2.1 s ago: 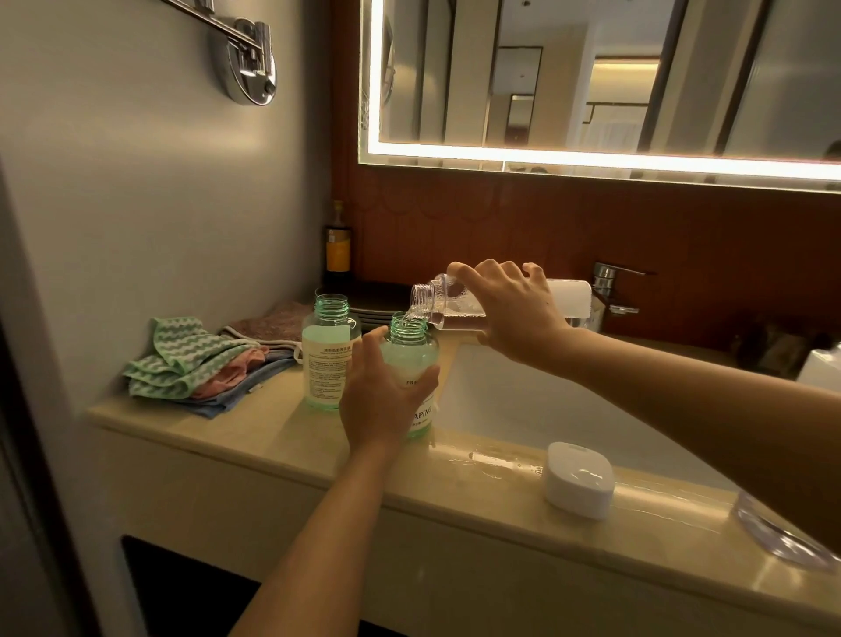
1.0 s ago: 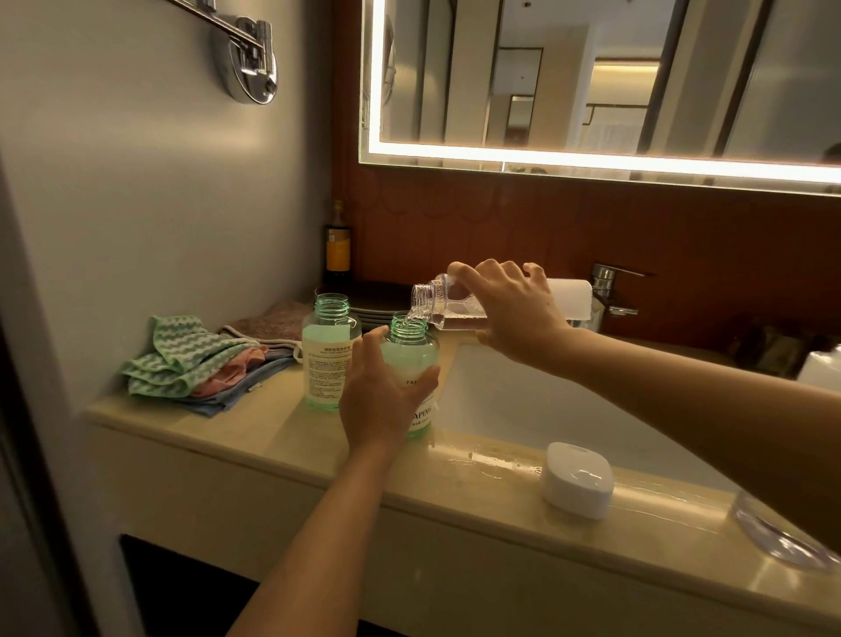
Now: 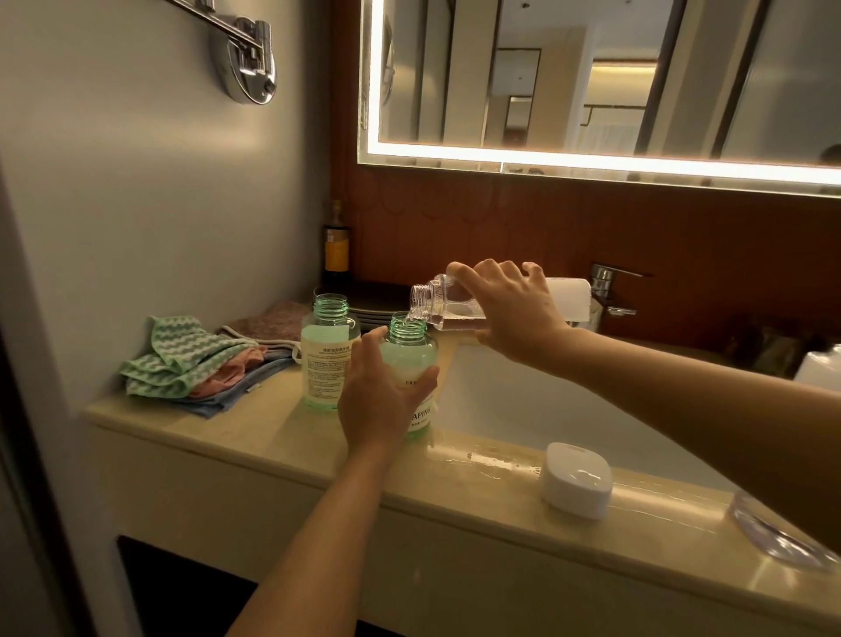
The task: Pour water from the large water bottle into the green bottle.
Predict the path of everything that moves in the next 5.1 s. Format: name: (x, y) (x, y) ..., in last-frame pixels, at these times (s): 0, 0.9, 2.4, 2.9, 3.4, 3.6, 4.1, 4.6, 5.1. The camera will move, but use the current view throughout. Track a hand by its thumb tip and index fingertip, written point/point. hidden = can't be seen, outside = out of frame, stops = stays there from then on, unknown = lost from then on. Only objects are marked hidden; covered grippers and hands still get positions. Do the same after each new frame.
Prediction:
green labeled bottle: (407, 377) (407, 377) (404, 333) stops
green labeled bottle: (327, 353) (327, 353) (301, 370) (401, 385) (416, 388) stops
large clear bottle with frosted base: (502, 302) (502, 312) (457, 352) (483, 334) (504, 325) (510, 320) (516, 313) stops
left hand: (435, 363)/(381, 329) (435, 361)/(381, 328) (330, 360)/(283, 314) (432, 381)/(388, 322) (447, 384)/(400, 330) (448, 381)/(396, 332) stops
right hand: (475, 319)/(450, 261) (471, 328)/(455, 264) (425, 370)/(441, 303) (450, 353)/(466, 280) (474, 338)/(469, 269) (483, 328)/(471, 267) (496, 325)/(470, 267) stops

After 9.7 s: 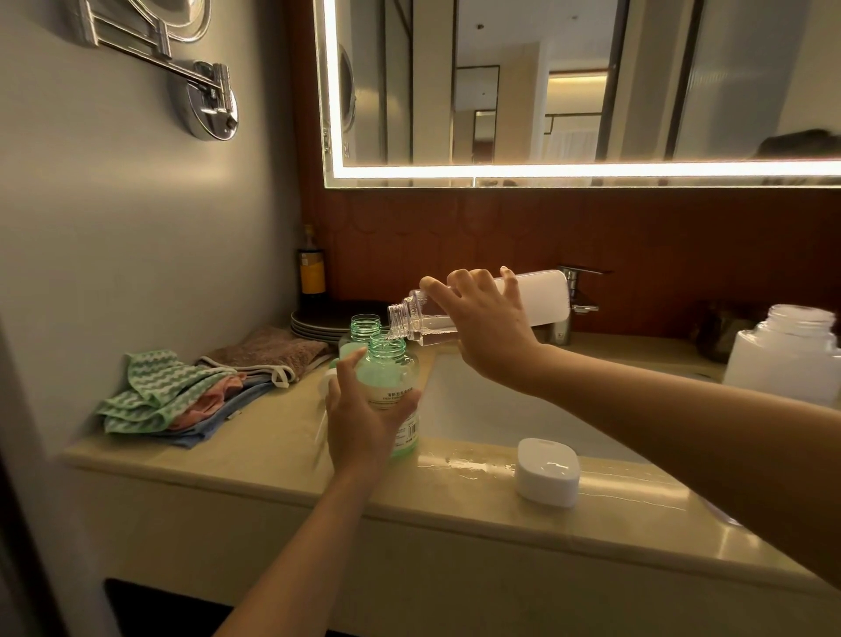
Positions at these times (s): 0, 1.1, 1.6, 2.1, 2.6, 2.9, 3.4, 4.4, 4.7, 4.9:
large clear bottle with frosted base: (481, 306) (481, 306) (481, 304) (481, 304) (480, 303) (480, 301) (478, 295) (462, 260) (459, 253) (472, 294)
right hand: (461, 320)/(423, 272) (462, 319)/(424, 272) (461, 318)/(422, 269) (461, 320)/(422, 269) (461, 321)/(420, 268) (460, 320)/(419, 267) (455, 319)/(415, 266) (462, 318)/(407, 274) (459, 313)/(403, 271) (451, 321)/(417, 270)

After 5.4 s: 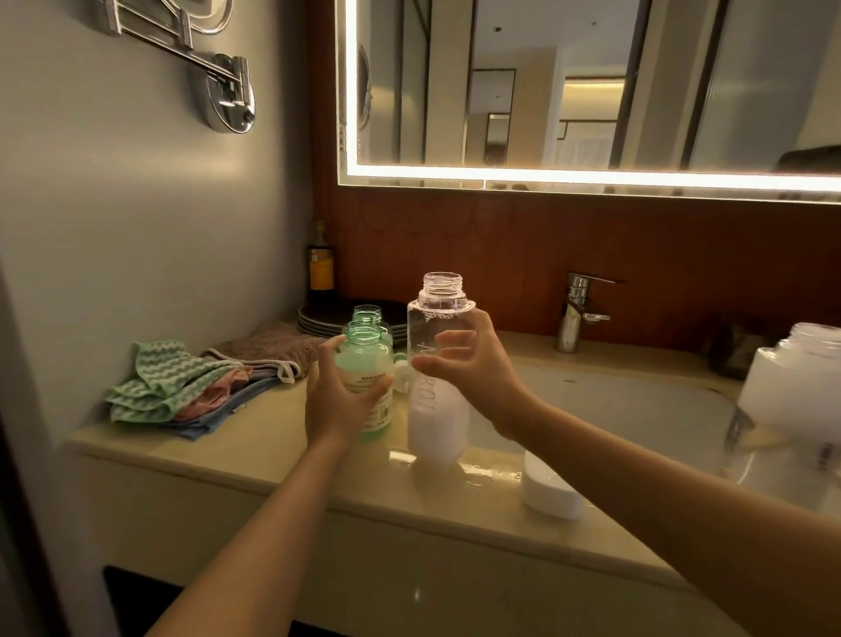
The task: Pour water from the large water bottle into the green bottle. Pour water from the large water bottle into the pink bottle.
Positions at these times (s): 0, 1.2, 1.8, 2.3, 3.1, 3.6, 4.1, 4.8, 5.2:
green labeled bottle: (364, 381) (411, 398) hidden hidden hidden hidden hidden hidden hidden
large clear bottle with frosted base: (440, 370) (480, 408) stops
large clear bottle with frosted top: (786, 427) (786, 427) (771, 433) (779, 433) (723, 384) (731, 374) (732, 372) (732, 357) (733, 354)
left hand: (389, 374)/(345, 338) (664, 379)/(613, 363) (831, 467)/(736, 386) outside/(743, 389) (763, 417)/(713, 337) (752, 407)/(743, 334) (739, 410)/(753, 340) (729, 391)/(773, 327) (728, 389)/(775, 325)
right hand: (409, 359)/(445, 311) (721, 370)/(738, 324) outside outside (799, 478)/outside (806, 462)/outside stops

